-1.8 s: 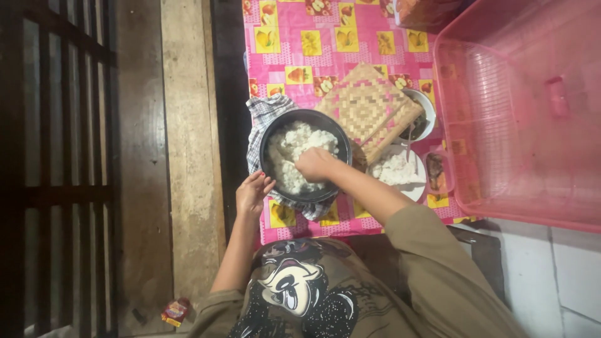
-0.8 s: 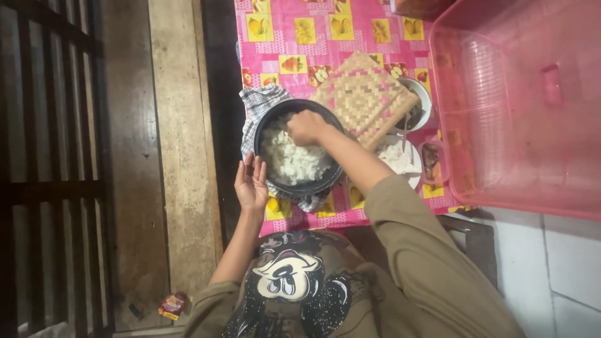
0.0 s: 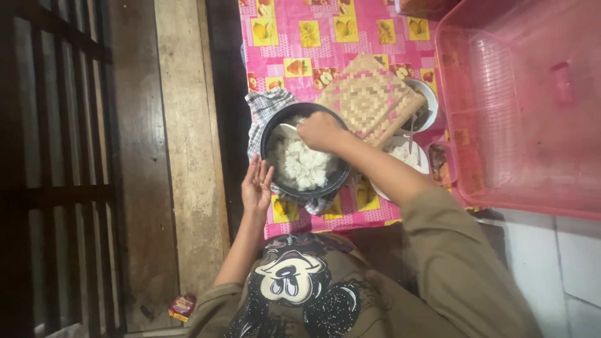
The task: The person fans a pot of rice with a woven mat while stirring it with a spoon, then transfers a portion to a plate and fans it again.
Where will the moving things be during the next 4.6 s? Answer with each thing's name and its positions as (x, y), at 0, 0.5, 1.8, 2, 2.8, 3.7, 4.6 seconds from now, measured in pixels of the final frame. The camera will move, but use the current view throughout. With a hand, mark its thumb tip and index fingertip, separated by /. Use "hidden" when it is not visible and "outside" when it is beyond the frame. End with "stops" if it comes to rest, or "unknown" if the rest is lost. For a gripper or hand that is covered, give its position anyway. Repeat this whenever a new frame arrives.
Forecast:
white rice paddle: (289, 129) (289, 153) (295, 164) (296, 165) (313, 128) (316, 165) (303, 150)
left hand: (251, 167)/(256, 158) (260, 164)/(259, 155) stops
right hand: (308, 137)/(309, 137) (294, 154)/(303, 155) (296, 156)/(304, 157) (309, 169)/(312, 171) (322, 137)/(324, 138) (333, 177)/(335, 178) (314, 169)/(316, 166)

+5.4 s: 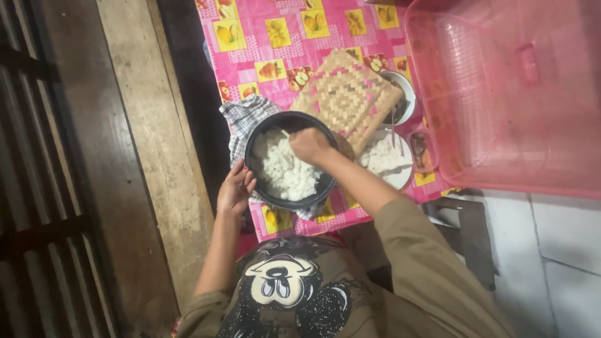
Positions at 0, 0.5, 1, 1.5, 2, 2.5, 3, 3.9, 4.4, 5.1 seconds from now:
white rice paddle: (286, 135) (305, 134) (312, 175) (303, 162) (304, 134) (311, 164) (303, 159) stops
woven bamboo fan: (347, 99) (347, 99) (347, 99) (347, 99) (347, 99) (347, 99) (347, 99) (347, 99) (353, 100) (455, 103)
left hand: (244, 172)/(242, 160) (243, 172)/(241, 161) (243, 168)/(239, 157) (239, 168)/(237, 157) (235, 169)/(233, 159) (226, 168)/(227, 161) (234, 174)/(238, 162) (248, 171)/(264, 158) (223, 180)/(237, 165) (210, 183)/(223, 167)
right hand: (297, 143)/(298, 141) (317, 149)/(320, 148) (317, 186)/(319, 190) (306, 165)/(312, 172) (317, 150)/(320, 150) (326, 185)/(327, 181) (327, 179)/(314, 163) (352, 139)/(380, 127) (358, 129)/(359, 125) (450, 160)/(458, 148)

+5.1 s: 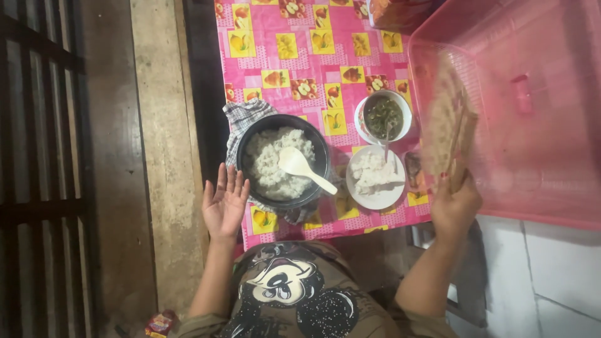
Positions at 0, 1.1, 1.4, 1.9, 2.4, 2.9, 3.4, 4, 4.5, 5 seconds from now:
woven bamboo fan: (449, 120) (413, 138) (343, 198) (433, 112) (334, 205) (411, 141) (333, 216) (404, 136) (355, 178) (396, 144)
right hand: (443, 176)/(451, 166) (426, 193)/(432, 181) (405, 220)/(403, 202) (432, 178)/(441, 161) (394, 222)/(389, 205) (416, 178)/(421, 152) (396, 227)/(389, 204) (421, 187)/(422, 171) (408, 205)/(409, 182) (411, 186)/(414, 168)

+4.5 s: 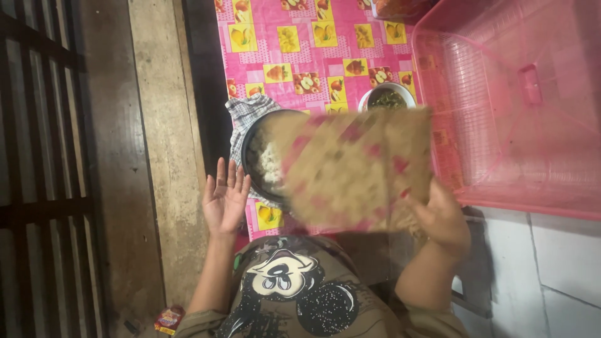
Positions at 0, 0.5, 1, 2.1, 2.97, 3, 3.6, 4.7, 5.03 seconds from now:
woven bamboo fan: (355, 169) (396, 134) (376, 151) (402, 135) (347, 182) (355, 172) (362, 158) (346, 183) (341, 192)
right hand: (408, 195)/(409, 171) (412, 175)/(414, 157) (414, 183)/(420, 164) (428, 178)/(435, 160) (413, 196)/(412, 179) (412, 190)/(413, 172) (413, 186)/(414, 169) (412, 197)/(409, 183) (411, 194)/(409, 178)

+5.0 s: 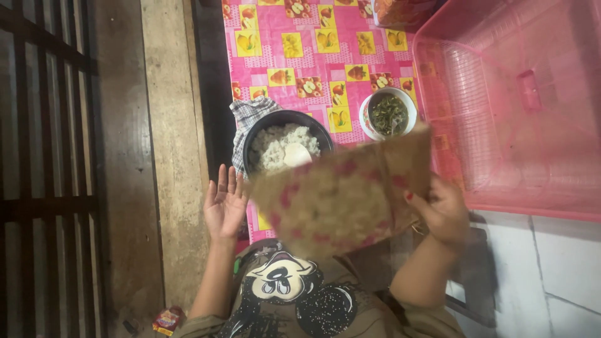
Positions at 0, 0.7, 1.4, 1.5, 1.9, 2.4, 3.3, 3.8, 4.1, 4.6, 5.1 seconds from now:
woven bamboo fan: (343, 194) (373, 170) (429, 127) (443, 109) (341, 220) (403, 145) (353, 190) (439, 120) (367, 200) (424, 144) (370, 171)
right hand: (413, 198)/(411, 181) (424, 191)/(428, 179) (452, 169)/(461, 155) (458, 169)/(467, 157) (413, 218)/(410, 201) (442, 177)/(455, 164) (419, 191)/(421, 174) (449, 172)/(454, 171) (437, 203)/(441, 188) (458, 170)/(468, 163) (420, 199)/(433, 194)

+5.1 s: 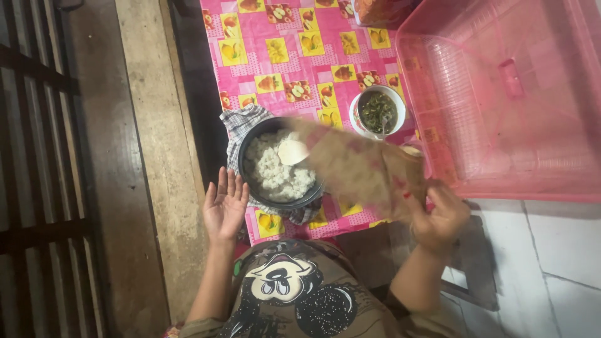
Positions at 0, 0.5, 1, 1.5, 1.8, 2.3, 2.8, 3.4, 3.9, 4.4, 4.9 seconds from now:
woven bamboo fan: (362, 169) (362, 172) (393, 138) (344, 209) (419, 129) (351, 162) (337, 188) (379, 162) (343, 197) (446, 130) (343, 228)
right hand: (413, 194)/(425, 187) (421, 168)/(424, 162) (418, 172)/(427, 174) (420, 188)/(418, 175) (445, 160)/(462, 153) (393, 189)/(399, 181) (403, 170)/(403, 156) (384, 180)/(386, 163) (405, 199)/(405, 186) (445, 171)/(458, 155) (412, 216)/(407, 195)

